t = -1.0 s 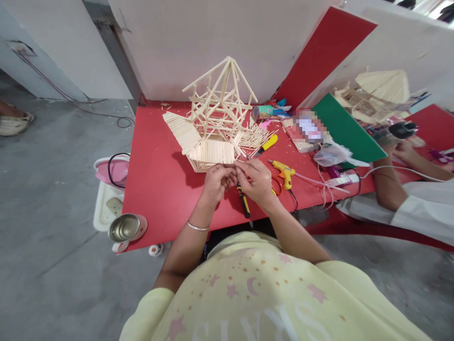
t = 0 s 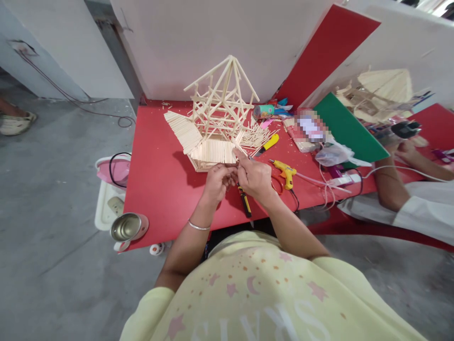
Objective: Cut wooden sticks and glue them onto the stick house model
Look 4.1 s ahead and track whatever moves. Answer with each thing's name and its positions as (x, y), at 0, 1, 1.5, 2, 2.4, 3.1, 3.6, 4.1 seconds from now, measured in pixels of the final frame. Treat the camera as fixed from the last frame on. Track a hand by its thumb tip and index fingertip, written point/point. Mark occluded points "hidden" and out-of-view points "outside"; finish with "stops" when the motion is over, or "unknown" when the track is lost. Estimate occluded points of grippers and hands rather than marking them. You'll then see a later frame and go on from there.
left hand: (234, 169)/(230, 174) (234, 169)/(232, 171) (234, 171)/(239, 166) (237, 172)/(240, 170) (245, 178)/(238, 186) (247, 178)/(245, 182) (250, 176)/(250, 180) (247, 170)/(244, 175)
right hand: (240, 166)/(236, 148) (240, 166)/(236, 149) (250, 170)/(245, 159) (263, 175)/(259, 174) (254, 171)/(252, 173) (255, 175)/(254, 177) (247, 159)/(249, 160) (255, 163)/(251, 164)

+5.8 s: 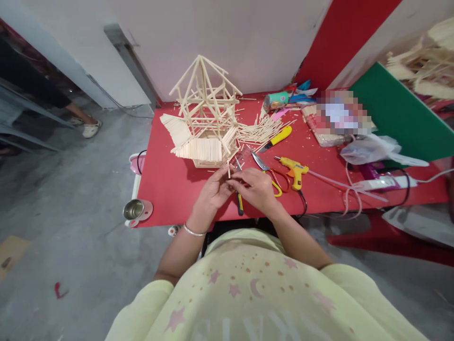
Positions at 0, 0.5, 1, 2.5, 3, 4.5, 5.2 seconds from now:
scissors with red and yellow handles: (271, 174) (271, 174) (271, 174) (271, 174) (271, 174) (286, 201) (285, 201)
short wooden stick: (229, 171) (227, 169) (225, 161) (224, 158) (225, 159) hidden (256, 177)
left hand: (231, 164)/(232, 170) (229, 170)/(227, 169) (217, 157)/(218, 160) (225, 151)/(223, 154) (225, 155)/(223, 157) unknown
right hand: (231, 180)/(230, 178) (229, 179)/(227, 176) (226, 169)/(227, 170) (224, 163)/(224, 162) (224, 165)/(224, 164) (269, 202)/(277, 188) (270, 200)/(271, 194)

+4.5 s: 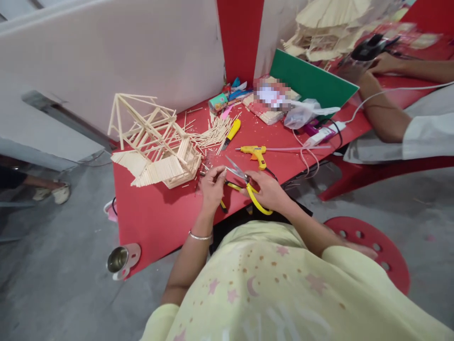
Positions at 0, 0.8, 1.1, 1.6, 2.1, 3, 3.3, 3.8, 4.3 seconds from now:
scissors with red and yellow handles: (249, 183) (249, 184) (248, 184) (244, 185) (241, 184) (242, 171) (237, 178) (239, 179) (241, 179)
right hand: (241, 191)/(244, 176) (242, 189)/(244, 183) (240, 189)/(243, 176) (235, 188)/(239, 181) (232, 188)/(241, 184) (234, 174)/(245, 171) (229, 186)/(235, 171) (229, 188)/(236, 171) (232, 182)/(241, 177)

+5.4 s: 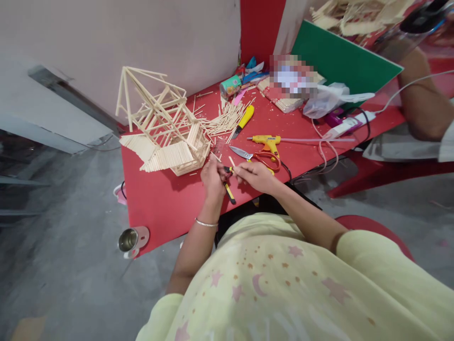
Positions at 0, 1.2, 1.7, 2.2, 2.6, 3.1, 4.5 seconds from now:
yellow hot glue gun: (270, 143) (267, 142) (274, 131) (268, 104) (231, 119) (194, 120) (182, 123)
short wooden stick: (232, 162) (200, 161) (200, 160) (199, 157) (200, 155) (197, 161) (197, 159)
left hand: (215, 154)/(224, 164) (202, 163)/(200, 163) (199, 159)/(197, 162) (196, 157)/(194, 159) (197, 158)/(195, 159) (201, 166)/(200, 166) (196, 159)/(198, 161)
right hand: (234, 168)/(236, 177) (270, 147)/(275, 151) (274, 138)/(279, 140) (265, 122)/(269, 112) (234, 134)/(238, 129) (198, 133)/(203, 112) (196, 123)/(193, 114)

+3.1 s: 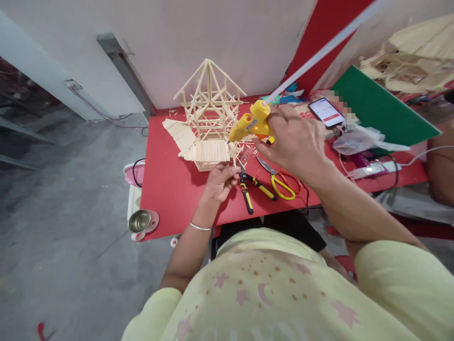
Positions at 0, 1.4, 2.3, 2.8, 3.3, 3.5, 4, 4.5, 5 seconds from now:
yellow hot glue gun: (254, 123) (240, 123) (342, 135) (288, 144) (303, 135) (289, 141) (249, 141) stops
left hand: (239, 168)/(234, 168) (236, 160)/(234, 162) (227, 155)/(227, 159) (231, 165)/(232, 163) (233, 164)/(234, 161) (232, 164)/(234, 162) (234, 160)/(234, 162) stops
right hand: (255, 136)/(263, 119) (257, 127)/(252, 117) (330, 155)/(331, 139) (273, 159)/(291, 148) (283, 149)/(301, 143) (275, 156)/(291, 149) (256, 153)/(260, 142) (256, 153)/(261, 139) (254, 152)/(256, 135)

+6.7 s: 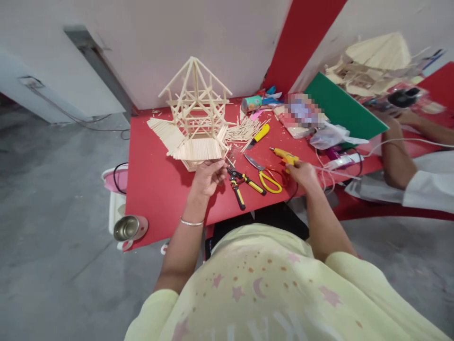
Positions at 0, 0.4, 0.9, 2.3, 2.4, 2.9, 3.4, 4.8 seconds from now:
short wooden stick: (225, 157) (227, 162) (220, 153) (218, 150) stops
left hand: (226, 162)/(224, 162) (225, 162)/(224, 160) (224, 163)/(224, 163) (223, 163)/(224, 161) (223, 163)/(224, 161) (223, 164)/(225, 159) (223, 164)/(225, 159) (239, 174)/(233, 181)

